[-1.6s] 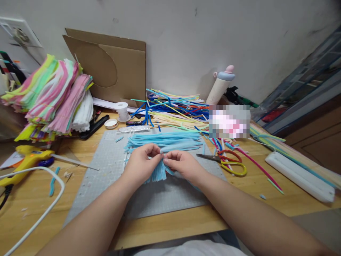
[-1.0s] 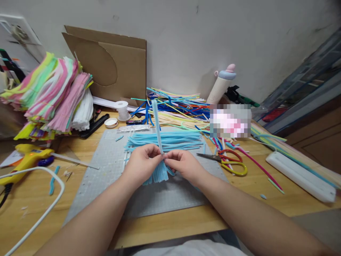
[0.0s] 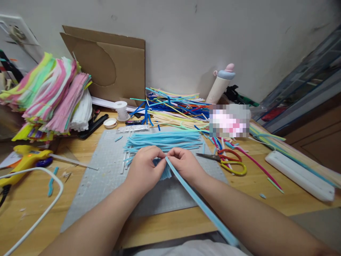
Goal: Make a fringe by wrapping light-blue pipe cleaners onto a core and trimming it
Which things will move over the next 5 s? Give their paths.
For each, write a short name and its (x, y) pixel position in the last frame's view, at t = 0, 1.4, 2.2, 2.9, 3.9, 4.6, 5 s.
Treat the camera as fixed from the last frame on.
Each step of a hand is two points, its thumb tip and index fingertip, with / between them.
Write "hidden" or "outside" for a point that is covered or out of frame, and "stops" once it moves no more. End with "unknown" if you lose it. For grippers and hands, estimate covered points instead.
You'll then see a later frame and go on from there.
light-blue pipe cleaner fringe: (166, 169) (159, 173) (157, 175) (150, 163) (155, 161) (158, 160) (159, 161)
left hand: (164, 159)/(166, 162) (168, 160)/(163, 160) (166, 160)/(164, 163) (158, 146)/(154, 152) (160, 146)/(155, 148) (161, 145)/(157, 148) (163, 146)/(158, 148)
right hand: (165, 159)/(168, 161) (166, 160)/(165, 164) (167, 159)/(165, 160) (178, 154)/(175, 150) (170, 157)/(170, 162) (169, 152)/(171, 150) (170, 151)/(172, 151)

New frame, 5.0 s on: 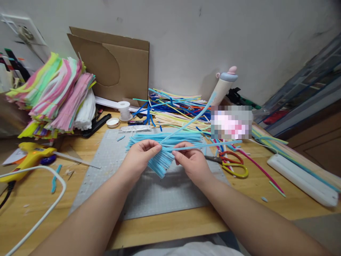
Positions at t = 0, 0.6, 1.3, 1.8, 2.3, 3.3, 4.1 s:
right hand: (172, 151)/(174, 151) (171, 152)/(174, 157) (172, 152)/(170, 151) (173, 149)/(172, 152) (172, 155)/(176, 154) (170, 154)/(180, 156) (172, 157)/(174, 161)

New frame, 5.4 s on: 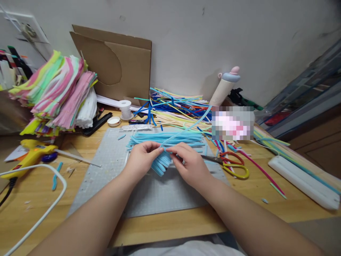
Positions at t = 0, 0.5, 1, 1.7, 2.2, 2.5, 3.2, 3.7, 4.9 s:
light-blue pipe cleaner fringe: (161, 161) (159, 155) (161, 158) (158, 162) (157, 164) (156, 166) (155, 163) (160, 160) (159, 169)
left hand: (166, 149)/(163, 149) (161, 142)/(157, 143) (168, 148)/(164, 145) (167, 150)/(165, 149) (168, 151)/(165, 153) (168, 153)/(164, 155) (166, 151)/(163, 153) (167, 151)/(166, 155) (169, 158)/(167, 153)
right hand: (174, 156)/(166, 153) (174, 151)/(173, 151) (172, 152)/(172, 152) (172, 156)/(171, 157) (172, 155)/(170, 156) (174, 157)/(170, 160) (176, 154)/(177, 149) (173, 158)/(172, 159) (170, 156)/(172, 161)

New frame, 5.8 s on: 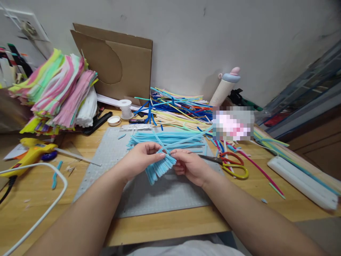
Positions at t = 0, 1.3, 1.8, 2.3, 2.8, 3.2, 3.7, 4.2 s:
light-blue pipe cleaner fringe: (159, 168) (156, 159) (155, 162) (162, 172) (161, 170) (162, 169) (162, 170) (167, 167)
left hand: (168, 156)/(166, 155) (164, 147)/(157, 148) (164, 150)/(158, 152) (171, 158)/(167, 161) (169, 152)/(166, 150) (169, 154)/(166, 151) (170, 154)/(165, 151) (168, 153)/(169, 153)
right hand: (171, 154)/(174, 158) (167, 155)/(170, 161) (167, 158)/(170, 166) (168, 153)/(170, 162) (168, 154)/(168, 158) stops

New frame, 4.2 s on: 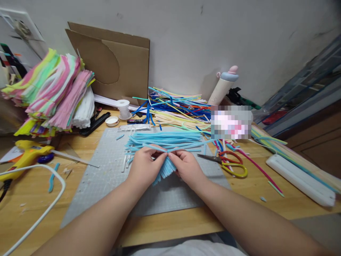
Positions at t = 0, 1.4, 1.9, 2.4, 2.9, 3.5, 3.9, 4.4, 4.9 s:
light-blue pipe cleaner fringe: (166, 168) (167, 170) (164, 174) (164, 175) (162, 168) (156, 162) (153, 164) (158, 145) (158, 142)
left hand: (167, 153)/(168, 153) (170, 154)/(171, 156) (172, 156)/(167, 157) (171, 157)/(167, 159) (167, 151)/(162, 156) (161, 145)/(158, 150) (161, 148)/(158, 152) (151, 136)/(148, 147) (165, 148)/(162, 151)
right hand: (168, 153)/(167, 159) (171, 152)/(171, 156) (167, 157)/(167, 162) (166, 158)/(171, 161) (177, 144)/(171, 154) (170, 151)/(173, 159) (168, 160)/(169, 166) (170, 150)/(170, 156) (170, 151)/(170, 156)

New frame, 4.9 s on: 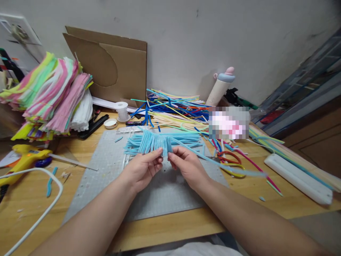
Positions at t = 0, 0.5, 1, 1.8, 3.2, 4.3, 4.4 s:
light-blue pipe cleaner fringe: (156, 144) (155, 144) (157, 145) (161, 144) (168, 143) (169, 140) (170, 140)
left hand: (164, 149)/(161, 153) (164, 152)/(164, 154) (165, 154)/(163, 156) (168, 157)/(166, 155) (164, 149)/(166, 149) (171, 160)/(172, 153) (168, 159)/(170, 152)
right hand: (168, 153)/(169, 157) (168, 154)/(170, 161) (169, 156)/(167, 158) (174, 146)/(172, 150) (172, 149)/(170, 154) (169, 157)/(167, 156) (169, 153)/(168, 153)

